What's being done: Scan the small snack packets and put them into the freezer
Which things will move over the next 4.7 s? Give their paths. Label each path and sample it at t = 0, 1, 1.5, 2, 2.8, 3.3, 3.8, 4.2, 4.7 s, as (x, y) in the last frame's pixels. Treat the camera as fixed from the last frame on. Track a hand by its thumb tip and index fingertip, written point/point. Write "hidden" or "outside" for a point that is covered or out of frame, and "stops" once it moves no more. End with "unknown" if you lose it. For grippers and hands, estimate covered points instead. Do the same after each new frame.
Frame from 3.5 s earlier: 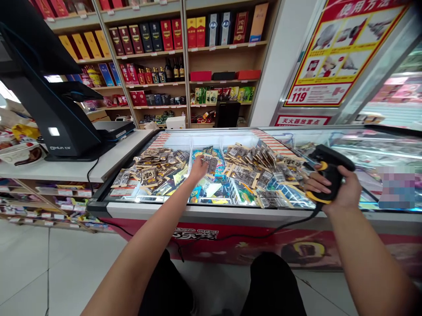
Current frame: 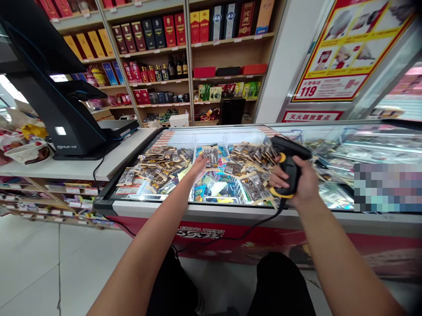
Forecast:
black and yellow barcode scanner: (289, 162) (336, 178) (333, 177) (330, 176) (331, 179) (249, 163) (254, 161) (339, 177) (342, 178)
small brown snack packet: hidden hidden hidden (157, 183) (217, 151) (215, 153) (216, 152) (222, 155) (257, 166)
right hand: (289, 156)/(278, 162) (346, 173)/(334, 175) unknown

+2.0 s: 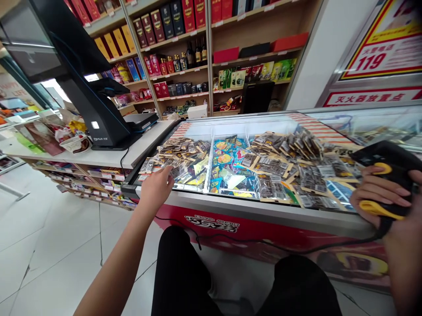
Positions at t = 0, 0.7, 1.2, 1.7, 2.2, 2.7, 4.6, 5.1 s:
black and yellow barcode scanner: (390, 174) (390, 177) (271, 154) (279, 152) (406, 175) (410, 176) (361, 174) (252, 157)
small brown snack packet: (173, 173) (236, 142) (234, 144) (234, 143) (241, 146) (282, 158) hidden hidden
left hand: (171, 177)/(174, 169) (236, 151)/(231, 144) (234, 152)/(230, 145) (235, 150)/(231, 143) (248, 148)/(245, 142) (278, 162)/(281, 152) (232, 152)/(224, 141) (232, 154)/(222, 139)
right hand: (399, 168)/(383, 170) (391, 168)/(370, 177) (260, 146)/(263, 155) (271, 144)/(268, 153) outside/(400, 166) (419, 171)/(401, 174) (347, 163)/(337, 172) (244, 149)/(248, 159)

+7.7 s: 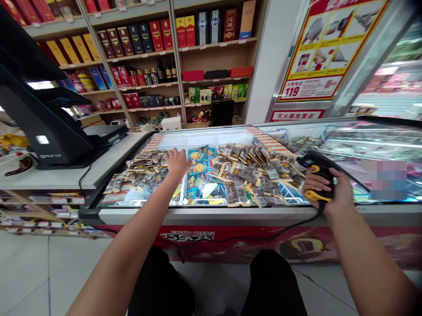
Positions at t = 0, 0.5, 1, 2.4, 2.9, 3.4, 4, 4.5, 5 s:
black and yellow barcode scanner: (320, 173) (321, 173) (321, 173) (236, 164) (215, 168) (260, 160) (338, 177) (334, 175) (337, 177)
small brown snack packet: hidden hidden (169, 163) hidden (195, 157) (195, 157) (226, 142) (230, 147) hidden
left hand: (189, 159)/(185, 155) (170, 161)/(167, 157) (170, 163)/(168, 157) unknown
right hand: (328, 172)/(318, 165) (327, 172)/(316, 168) (329, 172)/(321, 175) (229, 160)/(230, 166) (207, 161)/(213, 169) (256, 156)/(252, 160) (352, 172)/(342, 171) (340, 173)/(335, 172) (340, 173)/(334, 170)

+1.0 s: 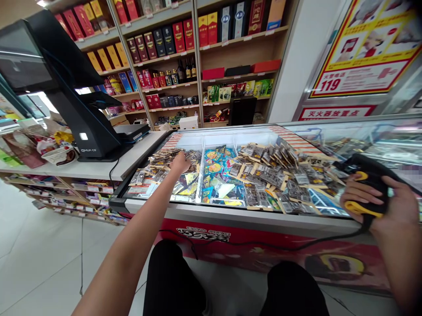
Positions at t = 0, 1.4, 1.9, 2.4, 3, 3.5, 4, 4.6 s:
black and yellow barcode scanner: (369, 182) (259, 165) (235, 168) (288, 162) (394, 187) (389, 184) (393, 187) (399, 187)
small brown snack packet: (187, 162) hidden (213, 156) (213, 156) (247, 141) (252, 147) hidden hidden
right hand: (380, 181)/(368, 184) (251, 160)/(252, 167) (227, 161)/(232, 169) (284, 157)/(278, 162) (418, 183)/(401, 181) (398, 183)/(390, 180) (398, 183)/(389, 178) (410, 185)/(392, 179)

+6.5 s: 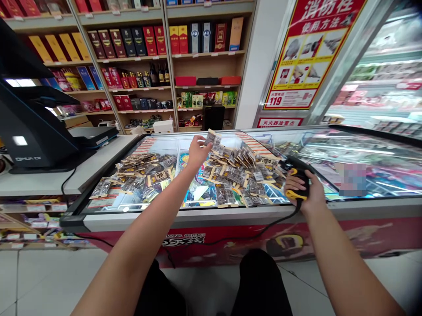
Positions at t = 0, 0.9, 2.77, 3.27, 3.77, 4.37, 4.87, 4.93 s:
black and yellow barcode scanner: (298, 176) (300, 176) (211, 171) (212, 172) (204, 169) (201, 168) (277, 156) (292, 159)
small brown snack packet: hidden hidden (188, 161) (189, 160) (188, 161) (188, 163) (192, 156) (196, 155)
left hand: (211, 143)/(205, 141) (192, 161)/(189, 156) (183, 157)/(192, 155) (185, 157)/(193, 156) (187, 159)/(193, 157) (185, 158)/(191, 154) (192, 162)/(189, 153) (195, 162)/(193, 154)
right hand: (303, 171)/(297, 170) (308, 176)/(297, 172) (204, 167)/(207, 174) (205, 167)/(208, 174) (195, 163)/(202, 171) (192, 163)/(198, 171) (275, 152)/(268, 158) (290, 155)/(282, 160)

